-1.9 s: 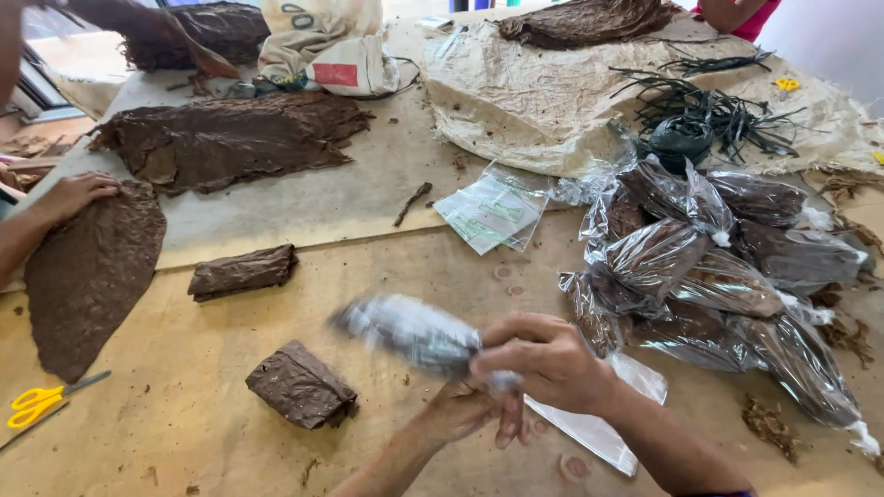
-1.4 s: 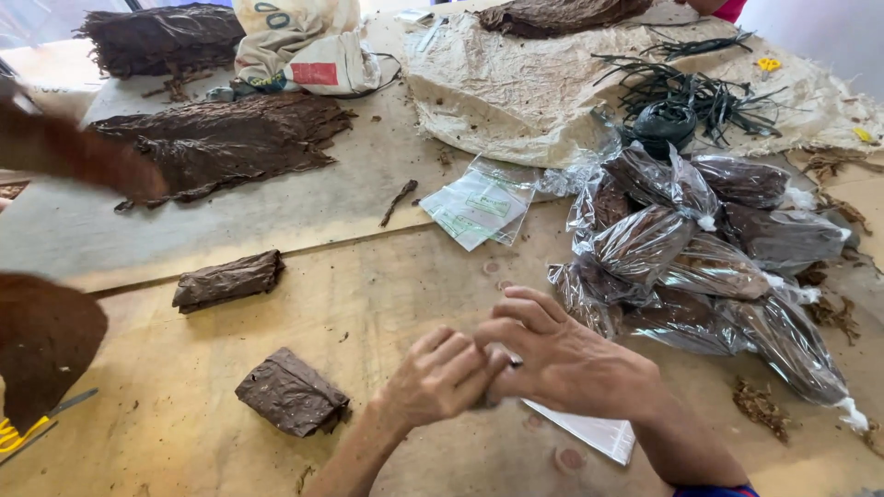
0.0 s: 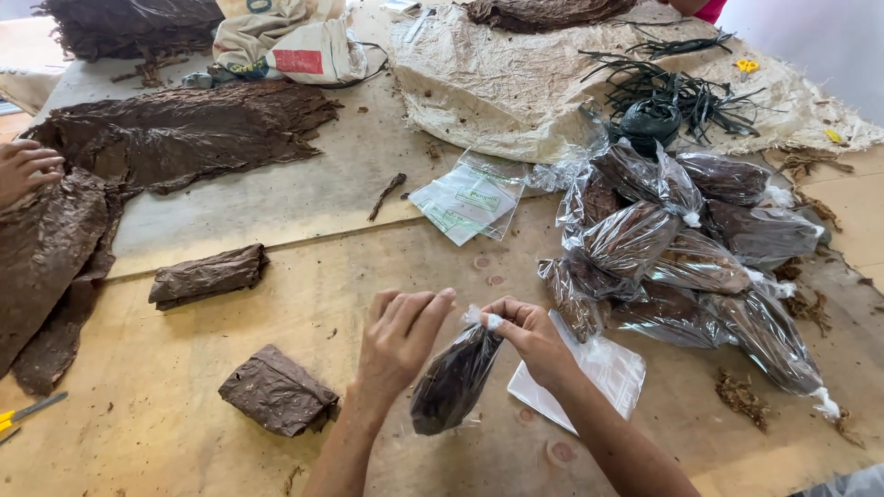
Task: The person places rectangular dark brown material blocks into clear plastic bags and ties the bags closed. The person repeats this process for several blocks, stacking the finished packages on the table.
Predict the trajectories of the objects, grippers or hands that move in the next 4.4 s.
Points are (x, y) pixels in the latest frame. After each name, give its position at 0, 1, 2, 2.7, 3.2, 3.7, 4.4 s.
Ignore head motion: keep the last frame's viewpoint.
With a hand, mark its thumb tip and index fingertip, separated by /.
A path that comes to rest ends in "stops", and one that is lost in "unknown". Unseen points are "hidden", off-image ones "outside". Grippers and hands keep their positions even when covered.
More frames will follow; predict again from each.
dark brown block in a clear plastic bag: (453, 378) (411, 304) (438, 303) (437, 306) (454, 349) (594, 212) hidden
left hand: (443, 306)/(449, 297) (453, 309)/(453, 305) (452, 304)/(452, 297) (454, 307)/(450, 305) (410, 298)/(407, 293) (362, 312)/(338, 276) (280, 356)/(268, 338)
right hand: (481, 321)/(475, 320) (464, 302)/(461, 296) (467, 304)/(464, 309) (456, 310)/(458, 290) (441, 367)/(435, 334) (622, 189)/(592, 211) (545, 357)/(538, 347)

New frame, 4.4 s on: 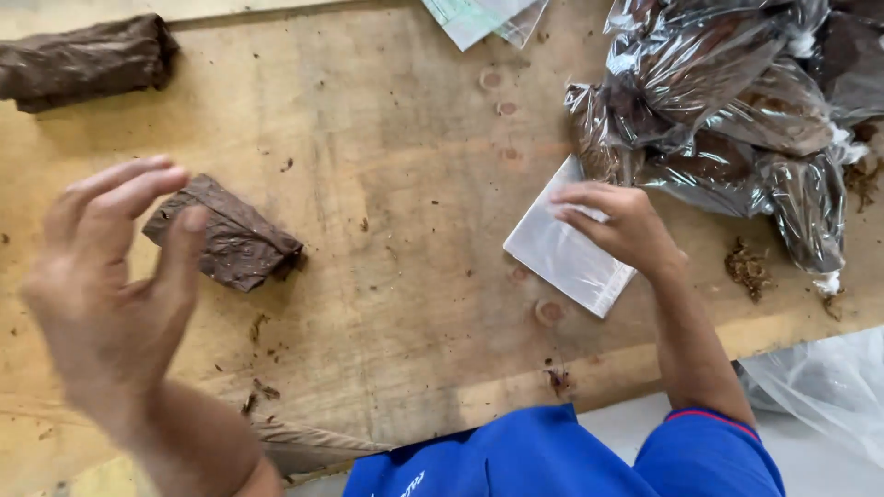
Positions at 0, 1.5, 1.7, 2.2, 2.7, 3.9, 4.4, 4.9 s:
clear plastic bag: (572, 242) (572, 242) (583, 243) (572, 206) (572, 208) (521, 182) (431, 133) (363, 185)
left hand: (200, 208)/(173, 179) (350, 257)/(320, 203) (492, 237)/(477, 169) (502, 139)/(497, 157) (514, 173)/(500, 172) (454, 120)/(458, 133) (285, 64)/(306, 82) (253, 101)/(291, 116)
right hand: (560, 216)/(554, 203) (601, 217)/(615, 210) (533, 189)/(563, 178) (523, 237)/(521, 211) (534, 185)/(538, 158) (512, 262)/(521, 226) (523, 260)/(545, 234) (480, 228)/(470, 216)

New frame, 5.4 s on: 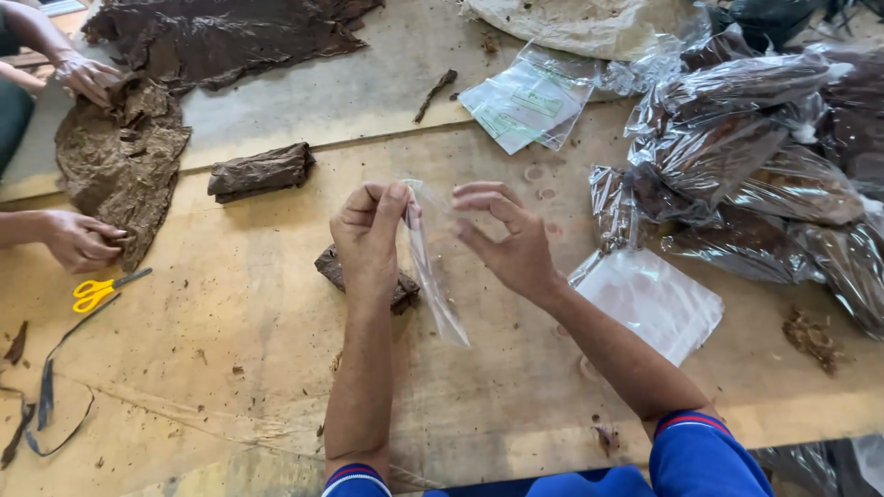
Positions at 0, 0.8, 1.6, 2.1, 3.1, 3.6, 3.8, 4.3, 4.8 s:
clear plastic bag: (432, 262) (482, 210) (414, 215) (424, 197) (435, 196) (421, 208) (417, 215) (475, 232) (407, 260)
left hand: (401, 183)/(406, 202) (460, 208)/(395, 140) (343, 184)/(337, 187) (339, 177)/(334, 183) (368, 173)/(362, 186) (362, 180)/(361, 184) (356, 183)/(359, 184) (460, 247)/(455, 244) (362, 235)/(349, 235)
right hand: (451, 226)/(452, 205) (469, 171)/(469, 170) (483, 226)/(476, 225) (510, 206)/(508, 208) (518, 203)/(515, 199) (493, 227)/(491, 224) (499, 215)/(496, 220) (474, 252)/(483, 195) (510, 211)/(510, 210)

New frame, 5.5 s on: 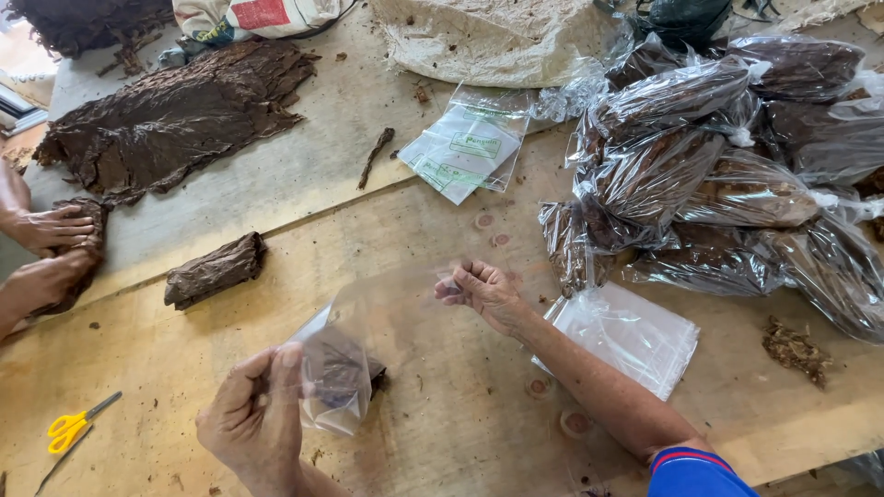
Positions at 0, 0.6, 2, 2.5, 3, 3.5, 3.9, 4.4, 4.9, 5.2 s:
clear plastic bag: (370, 331) (361, 339) (389, 318) (391, 304) (385, 302) (404, 272) (382, 310) (391, 319) (376, 317) (376, 317)
left hand: (294, 356)/(276, 352) (292, 347)/(279, 345) (321, 328)/(312, 316) (307, 313)/(301, 307) (297, 302)/(295, 296) (299, 230)/(265, 232) (472, 257)/(453, 215) (476, 287)/(470, 257) (453, 255)/(451, 255) (453, 248)/(449, 258)
right hand: (458, 274)/(454, 277) (454, 278)/(439, 282) (474, 261)/(478, 277) (477, 262)/(474, 265) (478, 261)/(476, 267) (489, 243)/(488, 247) (464, 266)/(462, 265) (466, 263)/(466, 281) (461, 284)/(462, 280) (459, 287)/(463, 281)

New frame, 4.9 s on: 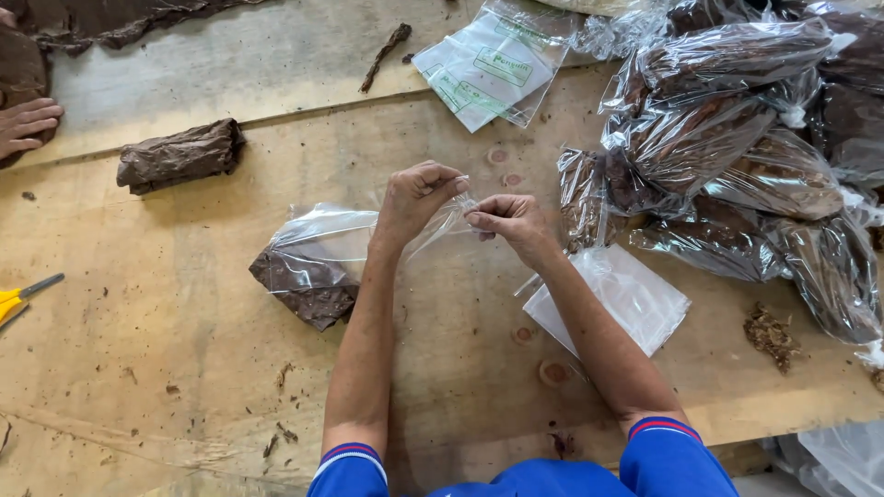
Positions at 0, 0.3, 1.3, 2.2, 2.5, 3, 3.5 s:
clear plastic bag: (370, 237) (370, 238) (383, 214) (415, 203) (416, 172) (498, 190) (476, 199)
left hand: (468, 184)/(466, 183) (469, 176)/(462, 186) (482, 202)/(473, 191) (438, 171)/(436, 171) (463, 171)/(465, 177) (510, 201)/(505, 182) (365, 239)/(354, 186)
right hand: (468, 217)/(469, 214) (466, 221)/(470, 215) (483, 192)/(477, 199) (517, 183)/(510, 189) (481, 193)/(493, 188) (535, 166)/(535, 167) (534, 202)/(550, 186)

